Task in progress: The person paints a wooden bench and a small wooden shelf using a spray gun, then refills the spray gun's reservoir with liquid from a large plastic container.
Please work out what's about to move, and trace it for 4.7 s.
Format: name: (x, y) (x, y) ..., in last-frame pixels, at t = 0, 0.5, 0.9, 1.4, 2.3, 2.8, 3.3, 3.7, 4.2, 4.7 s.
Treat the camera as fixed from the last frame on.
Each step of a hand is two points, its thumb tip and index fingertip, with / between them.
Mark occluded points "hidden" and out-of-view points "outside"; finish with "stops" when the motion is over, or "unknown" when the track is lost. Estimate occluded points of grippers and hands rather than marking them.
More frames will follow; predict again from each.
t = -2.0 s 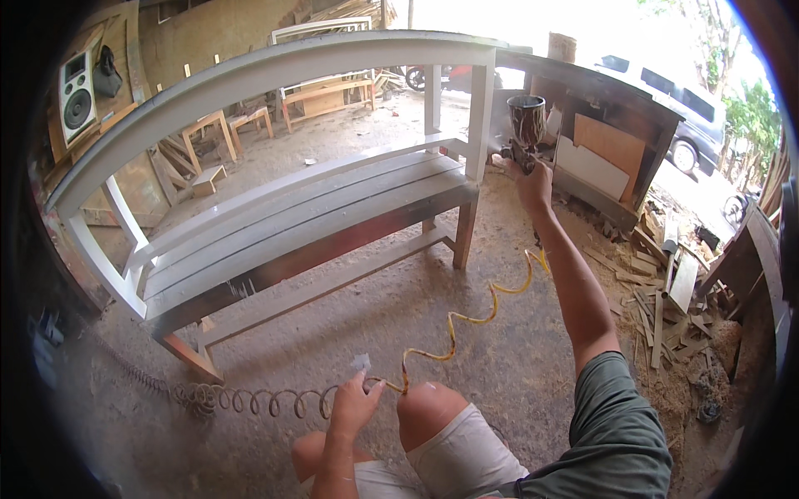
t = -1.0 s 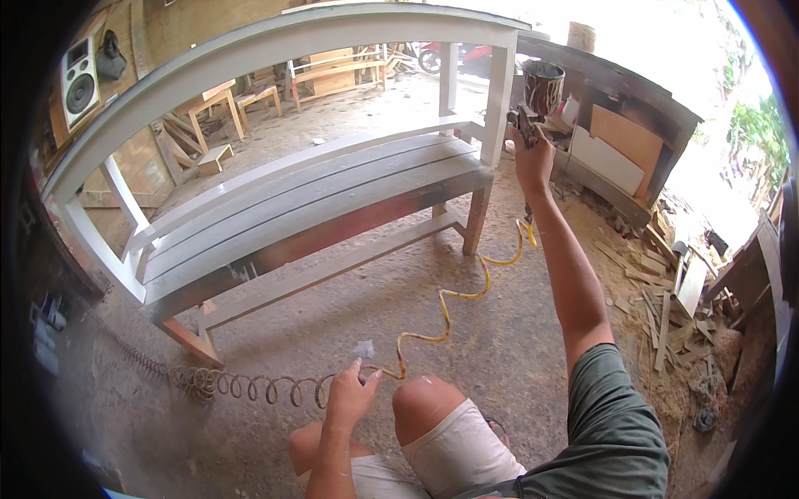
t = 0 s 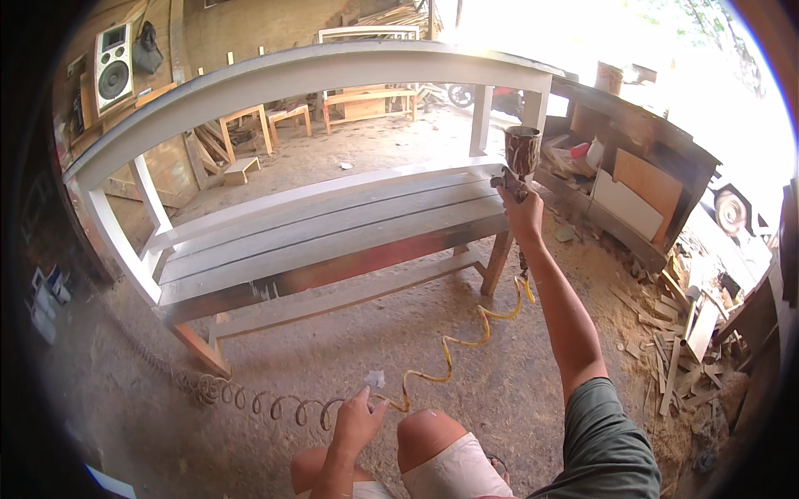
spray gun with metal cup: (519, 168) (505, 153) (540, 144) (527, 142) (401, 144) (303, 156) (217, 180) (167, 214) (270, 195) (432, 172)
yellow coiled air hose: (377, 399) (372, 400) (380, 399) (375, 399) (370, 407) (329, 419) (297, 431) (276, 438) (297, 430) (362, 406)
left hand: (388, 404)/(368, 392) (383, 404)/(361, 393) (387, 404)/(366, 392) (387, 403)/(367, 393) (382, 409)/(359, 396) (369, 418)/(350, 416) (337, 430)/(320, 428) (308, 435)/(299, 437) (330, 429)/(314, 428) (379, 410)/(356, 401)
right hand: (501, 189)/(507, 185) (494, 168)/(496, 179) (521, 154)/(527, 162) (509, 154)/(516, 162) (390, 171)/(400, 178) (298, 184)/(311, 192) (212, 208)/(225, 212) (168, 244)/(180, 247) (263, 225)/(274, 225) (420, 197)/(428, 197)

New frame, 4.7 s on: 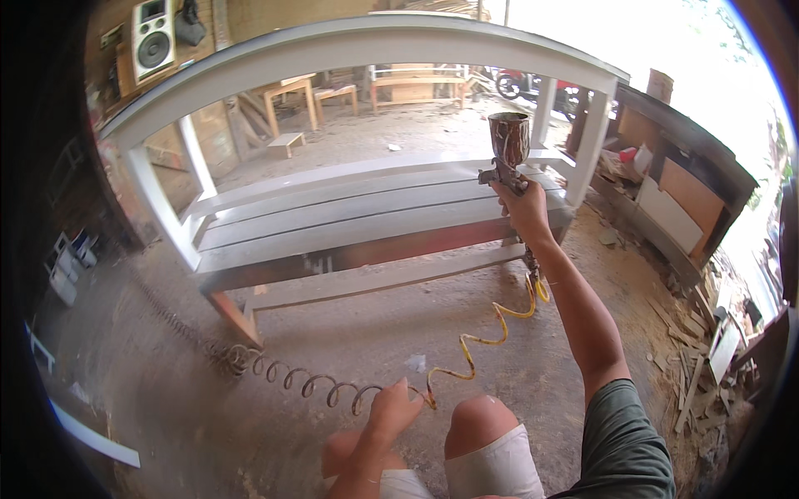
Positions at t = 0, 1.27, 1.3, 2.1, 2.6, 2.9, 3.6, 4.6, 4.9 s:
spray gun with metal cup: (508, 160) (717, 165) (714, 162) (605, 123) (597, 116) (603, 129) (597, 125) (677, 171) (701, 189)
yellow coiled air hose: (409, 390) (612, 427) (615, 421) (674, 329) (683, 310) (684, 316) (678, 325) (644, 345) (627, 355)
left hand: (427, 396)/(403, 386) (616, 424)/(594, 447) (618, 417)/(598, 440) (700, 332)/(688, 342) (706, 312)/(695, 325) (705, 315)/(695, 327) (705, 326)/(694, 340) (641, 340)/(625, 352) (616, 349)/(598, 354)
right hand: (495, 183)/(500, 184) (722, 182)/(720, 183) (719, 179)/(716, 179) (623, 133)/(616, 137) (612, 127)/(605, 129) (621, 140)/(613, 141) (613, 136)/(606, 137) (693, 184)/(682, 169) (725, 204)/(710, 191)

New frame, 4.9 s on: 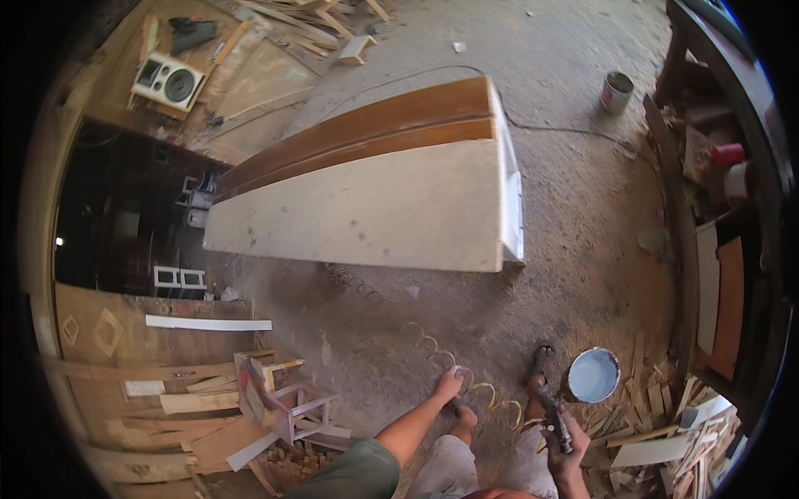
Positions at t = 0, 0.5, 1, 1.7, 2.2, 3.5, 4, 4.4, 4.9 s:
spray gun with metal cup: (574, 393) (361, 435) (244, 408) (201, 411) (203, 422) (210, 442) (233, 474) (243, 483) (204, 436)
yellow coiled air hose: (472, 384) (356, 415) (326, 482) (271, 418) (276, 425) (254, 443) (265, 466) (271, 457) (238, 425)
long paint-stained plywood board: (368, 210) (368, 210) (368, 210) (368, 210) (301, 220) (205, 343) (190, 416) (217, 392) (181, 350)
left hand: (461, 376)/(459, 367) (356, 429)/(361, 417) (281, 449)/(297, 446) (235, 445)/(252, 442) (237, 454)/(255, 450) (240, 470)/(253, 467) (260, 496)/(271, 494) outside/(277, 495) (225, 456)/(233, 453)
right hand: (544, 434)/(558, 410) (353, 468)/(359, 450) (249, 457)/(250, 432) (528, 203)/(550, 208) (517, 208)/(539, 216) (374, 428)/(386, 386) (221, 423)/(228, 410) (228, 378)/(232, 377) (182, 339)/(187, 343)

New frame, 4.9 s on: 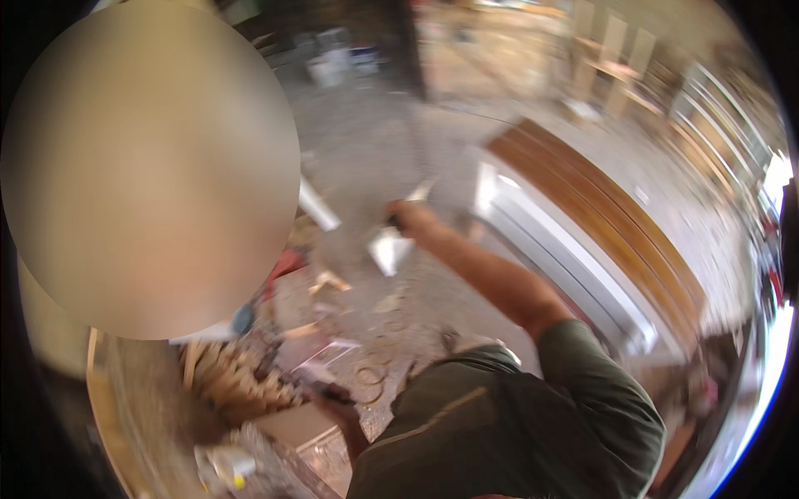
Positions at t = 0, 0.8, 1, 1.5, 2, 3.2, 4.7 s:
spray gun with metal cup: (268, 349) (235, 268) (233, 269) (237, 282) (238, 354) outside outside
yellow coiled air hose: (372, 368) (294, 254) (282, 255) (283, 254) (299, 301) (246, 462) outside
long paint-stained plywood board: (397, 237) (287, 185) (276, 192) (254, 192) (232, 225) stops
left hand: (303, 400)/(321, 398) (256, 299)/(275, 296) (254, 292)/(273, 290) (268, 284)/(279, 276) (283, 345)/(283, 325) (499, 423)/(500, 412) outside/(488, 498)
right hand: (374, 215)/(373, 224) (258, 152)/(264, 156) (245, 156)/(250, 162) (208, 155)/(210, 157) (263, 316)/(255, 331) outside outside

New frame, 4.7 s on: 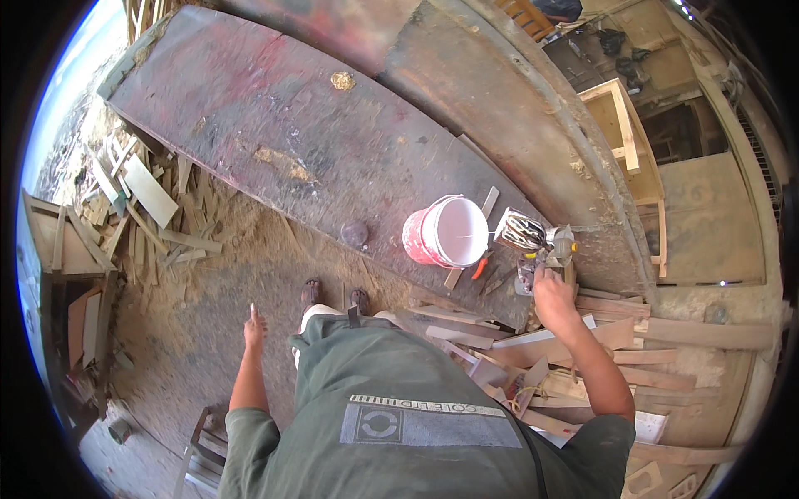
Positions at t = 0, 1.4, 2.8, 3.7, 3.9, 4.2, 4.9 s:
spray gun with metal cup: (528, 247) (498, 258) (532, 480) (583, 467) (587, 461) (576, 472) outside
yellow coiled air hose: (522, 399) (504, 398) (468, 475) (538, 448) (539, 447) (534, 457) (539, 435)
left hand: (254, 305)/(265, 320) (247, 279)/(253, 294) (479, 477)/(471, 478) (554, 462)/(546, 466) (557, 461)/(550, 465) (541, 464)/(536, 467) (562, 418)/(566, 411)
right hand: (544, 291)/(544, 266) (502, 293)/(508, 277) (523, 476)/(521, 472) (580, 458)/(577, 458) (585, 457)/(583, 459) (582, 471)/(578, 473) outside

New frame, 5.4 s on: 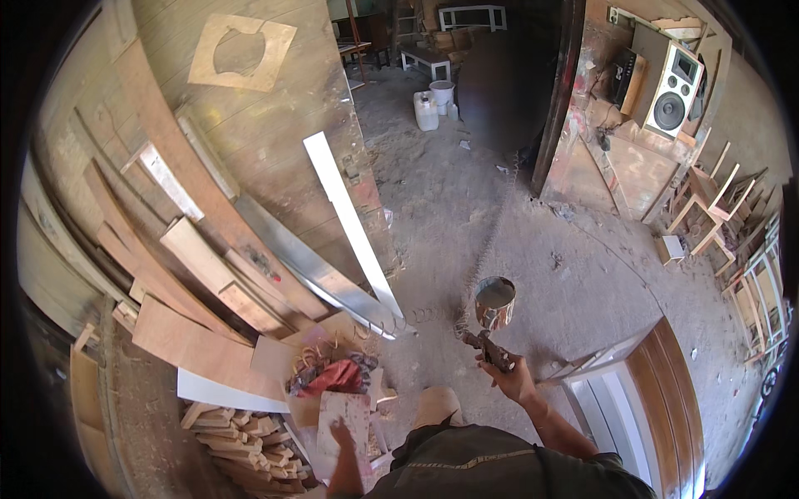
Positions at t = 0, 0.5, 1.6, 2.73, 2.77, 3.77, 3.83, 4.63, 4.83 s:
spray gun with metal cup: (492, 324) (497, 230) (553, 102) (510, 129) (503, 124) (449, 106) (448, 108) (447, 116) (445, 117)
left hand: (336, 415)/(336, 417) (393, 345)/(388, 349) (428, 202)/(426, 205) (409, 129)/(408, 135) (408, 126)/(407, 131) (426, 109)/(426, 106) stops
right hand: (483, 364)/(482, 350) (488, 253)/(489, 237) (544, 106)/(545, 109) (501, 134)/(503, 136) (494, 128)/(496, 129) (443, 107)/(446, 106) (441, 109)/(445, 109) (442, 116)/(443, 117) (441, 117)/(442, 117)

